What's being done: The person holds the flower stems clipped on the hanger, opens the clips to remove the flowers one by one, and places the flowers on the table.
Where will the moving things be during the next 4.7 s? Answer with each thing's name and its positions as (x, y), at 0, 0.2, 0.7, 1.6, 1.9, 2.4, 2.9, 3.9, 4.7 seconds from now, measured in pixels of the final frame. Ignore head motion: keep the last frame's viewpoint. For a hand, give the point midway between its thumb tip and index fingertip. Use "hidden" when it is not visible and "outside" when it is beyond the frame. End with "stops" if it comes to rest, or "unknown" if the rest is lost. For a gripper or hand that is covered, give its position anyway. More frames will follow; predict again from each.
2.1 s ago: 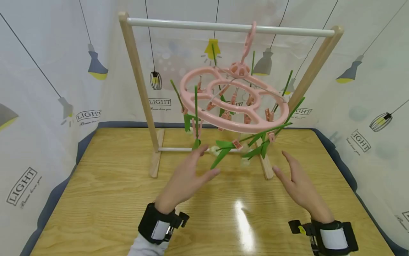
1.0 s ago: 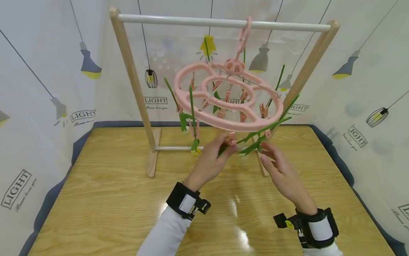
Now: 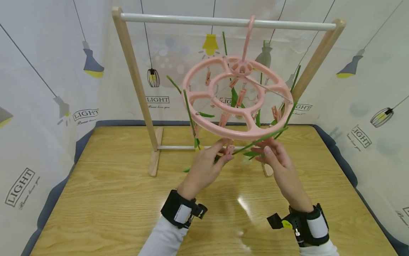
pink round clip hanger: (237, 96) (234, 95) (235, 96) (235, 96) (238, 96) (237, 96) (234, 96) (234, 97) (224, 94)
white artificial tulip: (243, 148) (244, 149) (242, 151) (238, 151) (235, 152) (237, 152) (234, 152) (277, 150) (311, 132)
left hand: (232, 145) (233, 147) (233, 149) (233, 145) (229, 143) (229, 144) (224, 145) (206, 136) (197, 133)
right hand: (260, 142) (261, 140) (260, 139) (261, 135) (253, 139) (252, 139) (246, 141) (290, 135) (321, 108)

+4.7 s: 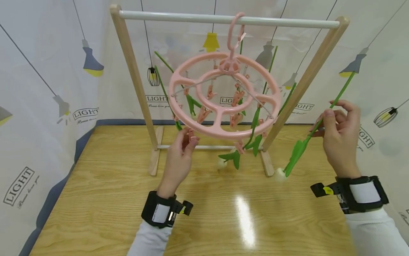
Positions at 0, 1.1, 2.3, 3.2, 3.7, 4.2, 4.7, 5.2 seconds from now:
white artificial tulip: (313, 132) (320, 120) (299, 141) (290, 155) (286, 155) (290, 167) (292, 170) (292, 170)
right hand: (324, 107) (320, 92) (289, 131) (282, 148) (279, 153) (282, 152) (286, 153) (269, 150)

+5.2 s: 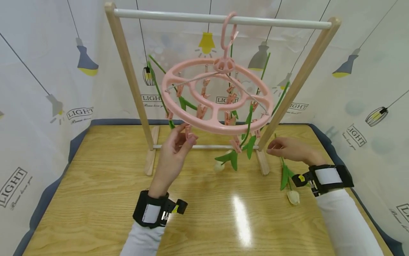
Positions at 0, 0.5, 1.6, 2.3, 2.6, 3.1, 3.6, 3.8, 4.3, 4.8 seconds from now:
white artificial tulip: (241, 145) (241, 145) (240, 144) (223, 144) (218, 144) (213, 147) (214, 147) (215, 147) (216, 149) (218, 150)
left hand: (194, 130) (195, 134) (191, 140) (195, 141) (198, 141) (208, 145) (212, 152) stops
right hand: (264, 149) (254, 144) (233, 142) (215, 143) (209, 142) (206, 146) (206, 141) (207, 143) (222, 142) (238, 136)

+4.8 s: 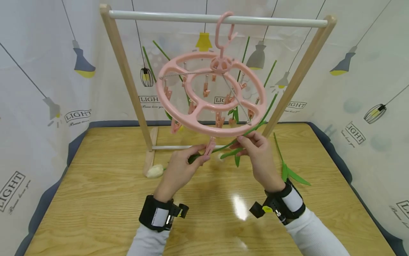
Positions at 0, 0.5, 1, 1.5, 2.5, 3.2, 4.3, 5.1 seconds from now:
white artificial tulip: (215, 150) (217, 148) (218, 148) (216, 151) (217, 151) (220, 149) (241, 151) (279, 139)
left hand: (210, 151) (216, 145) (218, 143) (216, 144) (217, 143) (212, 141) (203, 137) (192, 133)
right hand: (236, 136) (241, 131) (240, 131) (242, 131) (236, 136) (234, 136) (251, 132) (290, 113)

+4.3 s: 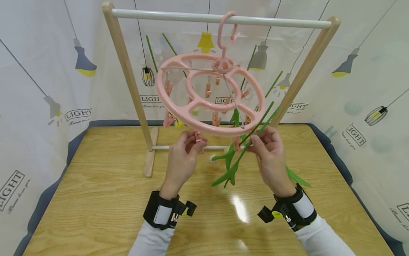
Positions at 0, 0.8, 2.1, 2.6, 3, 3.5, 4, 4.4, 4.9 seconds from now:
pink round clip hanger: (212, 92) (213, 92) (210, 92) (202, 91) stops
white artificial tulip: (243, 152) (281, 141) (314, 138) (315, 138) (320, 134) (316, 142) (308, 154) (303, 156) (300, 159)
left hand: (204, 137) (194, 133) (178, 131) (171, 130) stops
right hand: (253, 133) (293, 114) (325, 110) (327, 110) (326, 105) (312, 114) (301, 125) (295, 135) (288, 138)

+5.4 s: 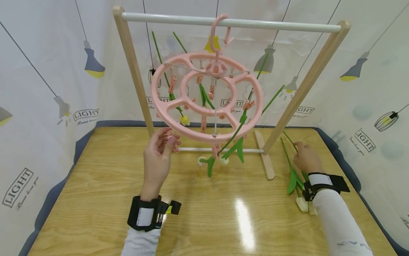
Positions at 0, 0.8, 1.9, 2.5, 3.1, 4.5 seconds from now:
white artificial tulip: (302, 165) (297, 173) (299, 177) stops
left hand: (177, 132) (177, 133) (179, 132) (180, 133) (195, 150) (206, 158)
right hand: (292, 148) (284, 156) (292, 150) (284, 151) (261, 140) (214, 147)

